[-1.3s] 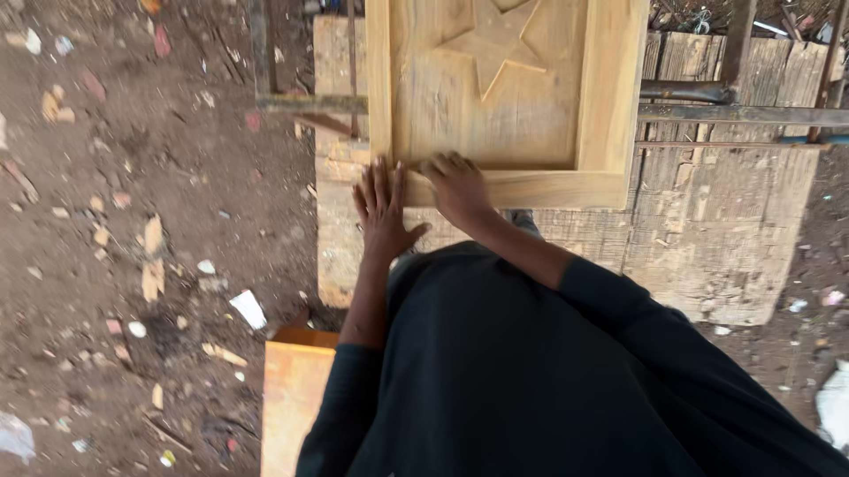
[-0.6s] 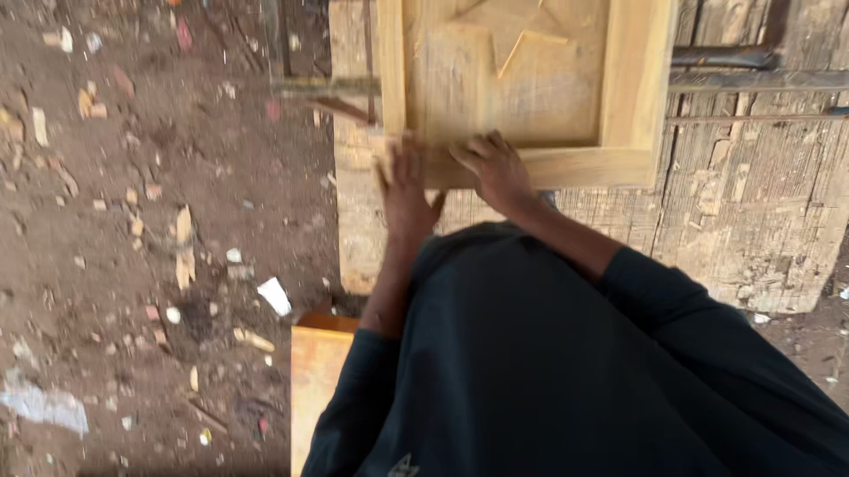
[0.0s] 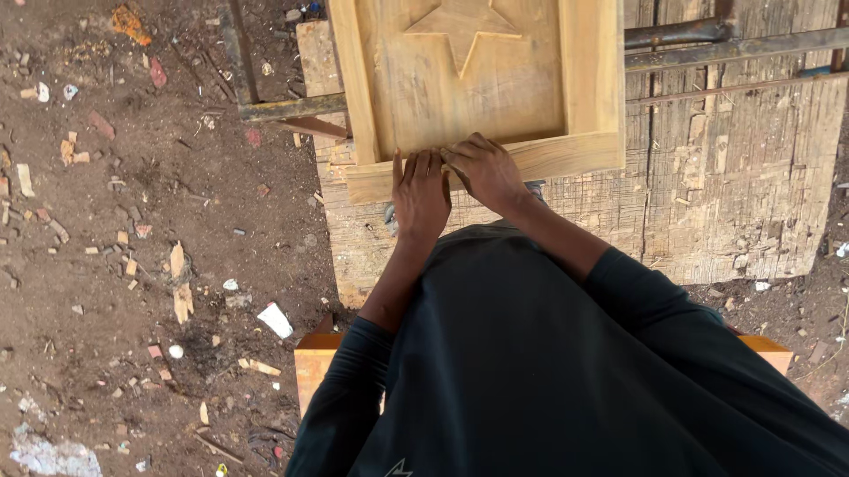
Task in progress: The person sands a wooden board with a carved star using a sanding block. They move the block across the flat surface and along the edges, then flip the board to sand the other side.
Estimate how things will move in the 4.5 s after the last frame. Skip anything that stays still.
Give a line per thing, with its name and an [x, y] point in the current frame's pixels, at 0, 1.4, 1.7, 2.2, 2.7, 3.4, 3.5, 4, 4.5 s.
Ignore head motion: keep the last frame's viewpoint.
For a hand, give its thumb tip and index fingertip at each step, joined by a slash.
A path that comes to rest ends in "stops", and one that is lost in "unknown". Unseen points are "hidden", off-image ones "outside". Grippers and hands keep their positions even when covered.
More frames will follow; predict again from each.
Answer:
small worn reddish-brown sandpaper piece: [444, 156] [464, 168] [415, 171] [486, 161] hidden hidden hidden [408, 163] [525, 148]
left hand: [443, 176]/[436, 153] [452, 186]/[464, 171] [422, 190]/[412, 170] [497, 198]/[486, 158] [504, 204]/[491, 150] [450, 196]/[430, 154] [494, 196]/[478, 145] [432, 203]/[409, 164] [528, 202]/[525, 159]
right hand: [455, 166]/[446, 155] [473, 180]/[462, 170] [430, 177]/[416, 162] [494, 174]/[483, 160] [506, 166]/[500, 161] [447, 176]/[437, 161] [498, 163]/[487, 142] [424, 174]/[415, 164] [531, 155]/[533, 156]

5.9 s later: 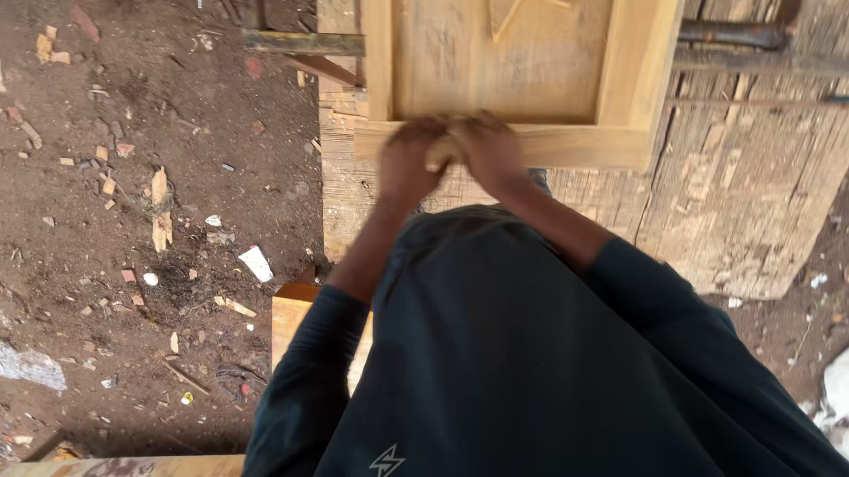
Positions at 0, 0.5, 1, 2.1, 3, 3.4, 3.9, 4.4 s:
small worn reddish-brown sandpaper piece: [448, 133] [512, 122] [516, 127] [547, 130] [517, 125] [555, 115] [542, 136] [585, 88]
left hand: [447, 159]/[446, 131] [504, 154]/[509, 127] [517, 174]/[516, 129] [529, 171]/[532, 125] [452, 138]/[410, 101] [464, 135]/[426, 92] [445, 101]/[399, 71] [445, 105]/[400, 76]
right hand: [458, 143]/[452, 128] [505, 155]/[515, 128] [525, 147]/[519, 132] [554, 133]/[553, 129] [526, 144]/[524, 126] [561, 123]/[549, 108] [548, 147]/[547, 136] [589, 101]/[592, 90]

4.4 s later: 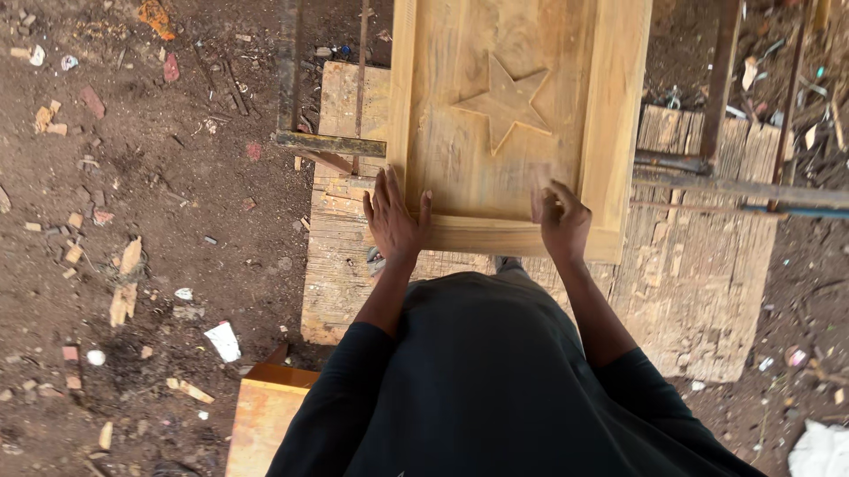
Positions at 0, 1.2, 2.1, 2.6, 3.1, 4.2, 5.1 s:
small worn reddish-brown sandpaper piece: [543, 182] [510, 103] [514, 122] [521, 122] hidden [491, 94] hidden
right hand: [547, 192]/[548, 184] [490, 140]/[498, 112] [500, 127]/[499, 90] [510, 138]/[504, 103] [499, 142]/[495, 101] [481, 122]/[476, 92] [591, 221]/[612, 190]

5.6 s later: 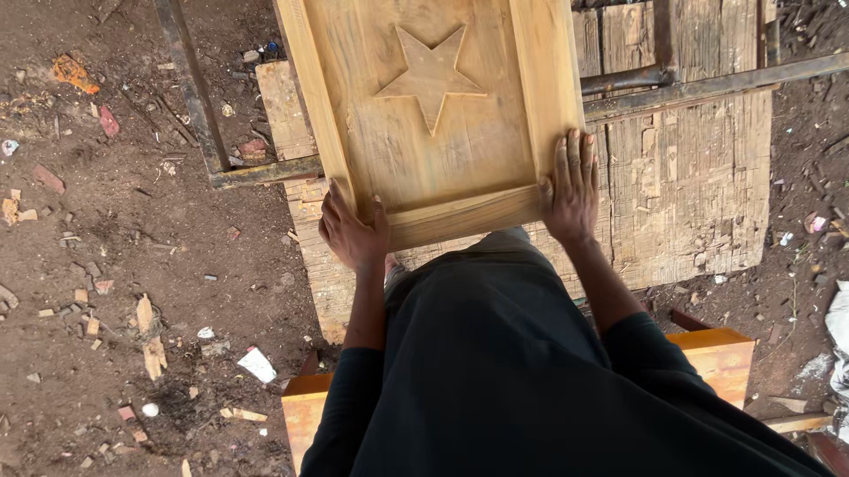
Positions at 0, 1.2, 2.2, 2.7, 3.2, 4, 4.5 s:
left hand: [373, 200]/[329, 180] [352, 125]/[308, 126] [363, 110]/[333, 126] [368, 123]/[334, 134] [348, 133]/[318, 147] [341, 126]/[307, 139] [371, 123]/[341, 135]
right hand: [545, 173]/[568, 137] [531, 45]/outside [536, 112]/[546, 60] unknown

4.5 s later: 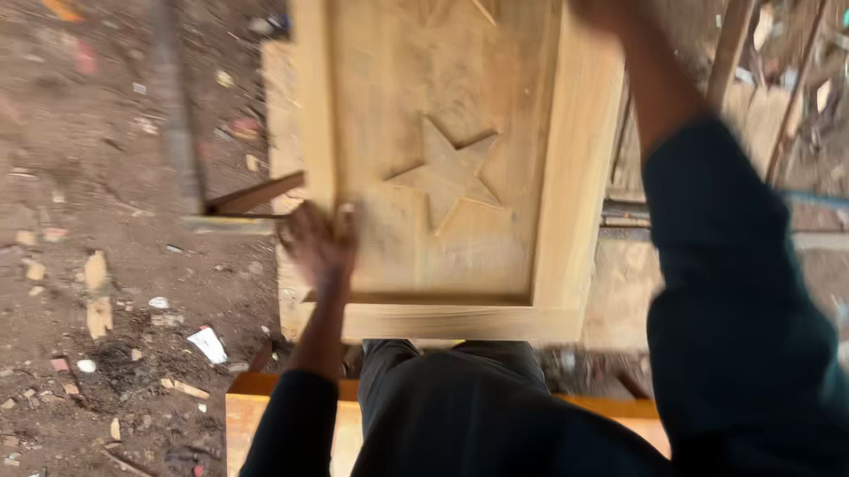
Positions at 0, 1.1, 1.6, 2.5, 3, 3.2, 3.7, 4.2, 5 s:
left hand: [359, 200]/[316, 197] [442, 265]/[398, 239] [368, 318]/[306, 296] [390, 308]/[332, 288] [392, 322]/[327, 304] [388, 320]/[321, 304] [375, 319]/[320, 303] [367, 319]/[307, 307] [367, 328]/[305, 320]
right hand: [580, 97]/[624, 27] [613, 165]/[681, 92] [557, 101]/[602, 10] [575, 293]/[629, 241] [608, 234]/[676, 185] [632, 162]/[709, 100] [556, 318]/[607, 275] [571, 310]/[615, 257] [568, 339]/[606, 300]

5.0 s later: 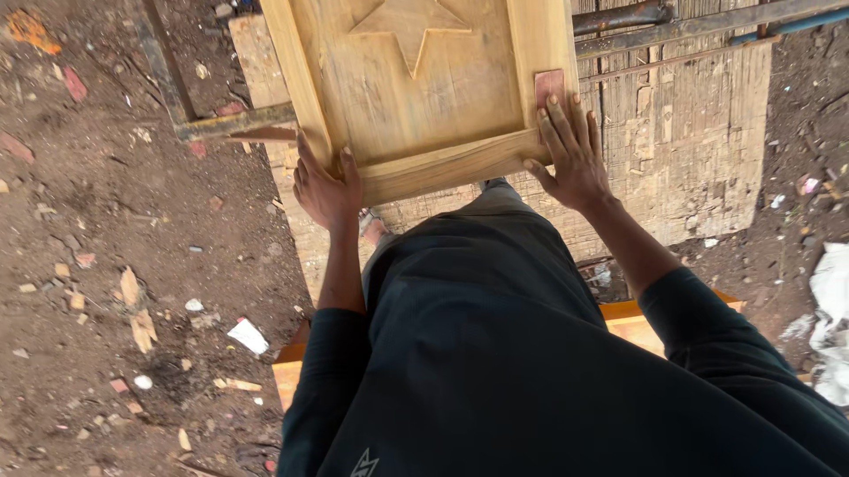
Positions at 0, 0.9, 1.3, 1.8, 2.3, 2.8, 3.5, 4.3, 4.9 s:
small worn reddish-brown sandpaper piece: [549, 90] [547, 100] [546, 100] [565, 103] [564, 105] [648, 65] [542, 59] [572, 88] [571, 75]
right hand: [525, 159]/[545, 110] [563, 129]/[549, 110] [564, 126]/[554, 117] [577, 118]/[575, 115] [575, 123]/[580, 112] [638, 103]/[637, 84] [569, 88]/[565, 79] [590, 107]/[587, 106] [594, 84]/[584, 83]

